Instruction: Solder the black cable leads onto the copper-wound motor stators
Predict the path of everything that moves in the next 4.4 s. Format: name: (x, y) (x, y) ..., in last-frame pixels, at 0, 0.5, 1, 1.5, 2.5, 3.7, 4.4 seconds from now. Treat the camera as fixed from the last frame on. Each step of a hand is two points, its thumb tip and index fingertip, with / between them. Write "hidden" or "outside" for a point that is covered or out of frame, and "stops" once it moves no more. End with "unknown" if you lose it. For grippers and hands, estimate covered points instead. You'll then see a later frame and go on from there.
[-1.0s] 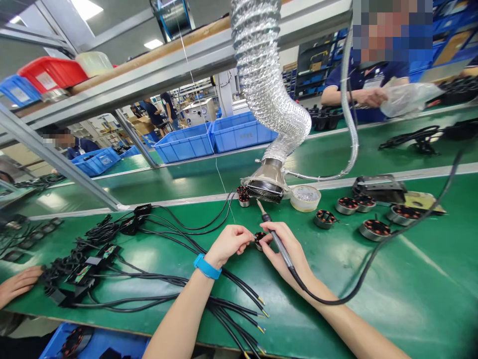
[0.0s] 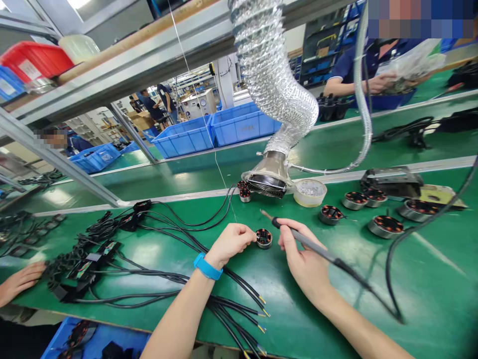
grey soldering iron: (305, 240) (314, 258) (313, 254) (321, 247) (278, 238) stops
copper-wound motor stator: (264, 238) (264, 238) (264, 238) (264, 238) (269, 232) (275, 236) (272, 235)
black cable with leads: (183, 238) (184, 239) (184, 239) (185, 238) (185, 236) (231, 255) (235, 258)
left hand: (258, 238)/(255, 242) (257, 238)/(255, 243) (257, 236)/(255, 242) (258, 237)/(256, 242) (255, 230)/(251, 236) (273, 233)/(254, 234) (274, 231)/(260, 241)
right hand: (284, 228)/(279, 223) (288, 243)/(280, 245) (288, 240)/(280, 243) (297, 234)/(287, 237) (268, 236)/(263, 222) (274, 244)/(271, 221) (272, 244)/(271, 221)

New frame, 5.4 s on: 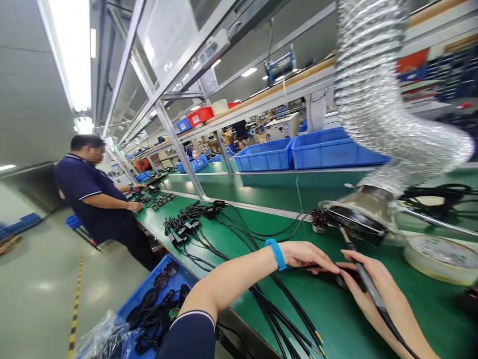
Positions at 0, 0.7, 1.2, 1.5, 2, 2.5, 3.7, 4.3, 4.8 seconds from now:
grey soldering iron: (367, 282) (352, 276) (359, 286) (365, 290) (364, 291) (363, 288) (361, 288) (350, 289) (365, 288)
copper-wound motor stator: (342, 278) (332, 274) (341, 277) (351, 278) (349, 279) (352, 278) (351, 281) (343, 277) (333, 247)
left hand: (345, 275)/(339, 275) (336, 275)/(324, 272) (332, 277)/(324, 276) (351, 287)/(330, 283) (339, 276)/(332, 284) (339, 264)/(331, 271) (345, 270)/(322, 269) (337, 275)/(325, 285) (330, 233)/(321, 243)
right hand: (348, 268)/(345, 253) (332, 269)/(330, 253) (342, 270)/(338, 256) (349, 274)/(344, 259) (350, 275)/(343, 259) (349, 274)/(341, 257) (349, 276)/(340, 259) (340, 281)/(325, 263) (350, 273)/(347, 257)

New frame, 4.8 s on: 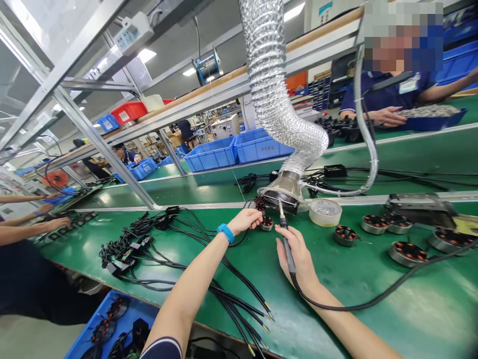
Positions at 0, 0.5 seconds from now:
copper-wound motor stator: (267, 223) (259, 216)
black cable with leads: (210, 236) (229, 241)
left hand: (265, 212)/(261, 222) (229, 214)/(228, 206)

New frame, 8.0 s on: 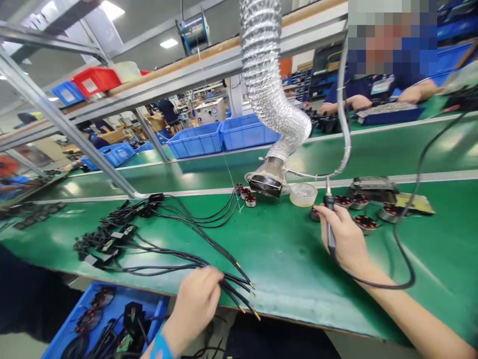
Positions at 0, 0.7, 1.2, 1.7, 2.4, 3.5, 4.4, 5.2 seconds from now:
grey soldering iron: (330, 224) (315, 260) (294, 263) (301, 261) (293, 246) (277, 235) (276, 233) (271, 232)
copper-wound motor stator: (317, 213) (297, 250) (292, 259) (289, 246) (281, 242) (265, 231) (261, 230) (259, 227)
black cable with leads: (205, 237) (205, 237) (205, 237) (205, 237) (205, 237) (205, 237) (205, 237) (194, 216)
thin silver solder wire: (226, 162) (224, 160) (200, 159) (152, 154) (203, 165) (224, 155) (210, 161) (214, 157)
left hand: (209, 285)/(222, 279) (233, 192)/(237, 189) (202, 178)/(204, 179) (162, 173)/(160, 172) (249, 269)/(247, 276) (261, 223)/(257, 231) (233, 221)/(238, 228) (247, 220)/(248, 221)
right hand: (319, 217)/(313, 207) (307, 261)/(294, 249) (301, 264)/(281, 256) (299, 264)/(285, 254) (283, 247)/(278, 236) (265, 234)/(263, 226) (262, 233)/(262, 224) (260, 230)/(258, 223)

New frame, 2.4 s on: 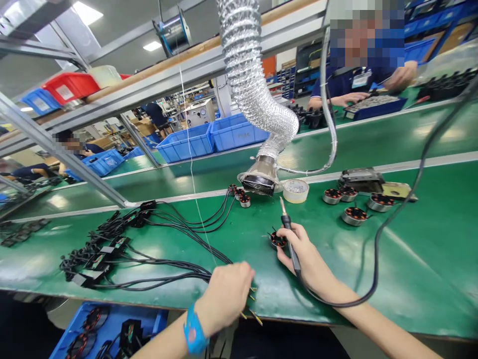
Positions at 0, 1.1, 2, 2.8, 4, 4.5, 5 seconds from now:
grey soldering iron: (291, 244) (274, 234) (274, 232) (268, 231) (259, 224) (254, 226) (253, 219)
copper-wound motor stator: (279, 240) (262, 231) (259, 231) (257, 228) (252, 223) (250, 224) (248, 223)
black cable with leads: (196, 238) (196, 238) (196, 238) (183, 219) (183, 212) (182, 222) (174, 225)
thin silver solder wire: (192, 170) (214, 157) (199, 165) (203, 160) (205, 155) (204, 171) (200, 176)
left hand: (248, 272)/(247, 279) (257, 223)/(254, 232) (229, 223)/(235, 230) (243, 221)/(245, 222) (238, 214)/(238, 219) (245, 227)/(245, 227) (244, 227)/(241, 228)
right hand: (281, 246)/(275, 235) (263, 233)/(259, 226) (259, 233)/(259, 224) (257, 230)/(254, 223) (242, 219)/(246, 215) (237, 222)/(239, 215) (236, 218)/(235, 211)

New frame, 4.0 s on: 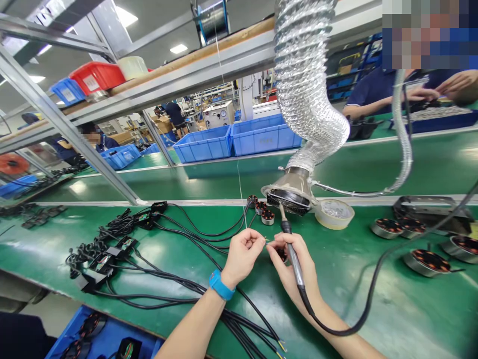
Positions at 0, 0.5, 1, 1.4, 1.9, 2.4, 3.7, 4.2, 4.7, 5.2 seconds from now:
grey soldering iron: (294, 257) (289, 260) (285, 250) (298, 260) (316, 259) (325, 260) (328, 260) (290, 254) (289, 260) (293, 251)
black cable with leads: (209, 246) (208, 250) (201, 252) (209, 242) (219, 242) (222, 241) (221, 240) (219, 240) (214, 243) (213, 242)
thin silver solder wire: (238, 165) (238, 182) (237, 186) (235, 170) (237, 168) (235, 168) (235, 169) (237, 168) (240, 170) (237, 167)
left hand: (264, 238)/(262, 243) (270, 254)/(270, 253) (269, 253)/(265, 255) (271, 254)/(270, 258) (265, 240)/(264, 245) (266, 240)/(264, 246) (266, 241)/(265, 246) (267, 243)/(266, 249) stops
right hand: (270, 246)/(276, 241) (265, 251)/(266, 240) (262, 243)/(261, 234) (272, 247)/(277, 241) (295, 239)/(293, 223) (300, 243)/(289, 245) (302, 242)/(290, 243) (274, 243)/(267, 228) (274, 245)/(265, 233) (275, 246)/(271, 230)

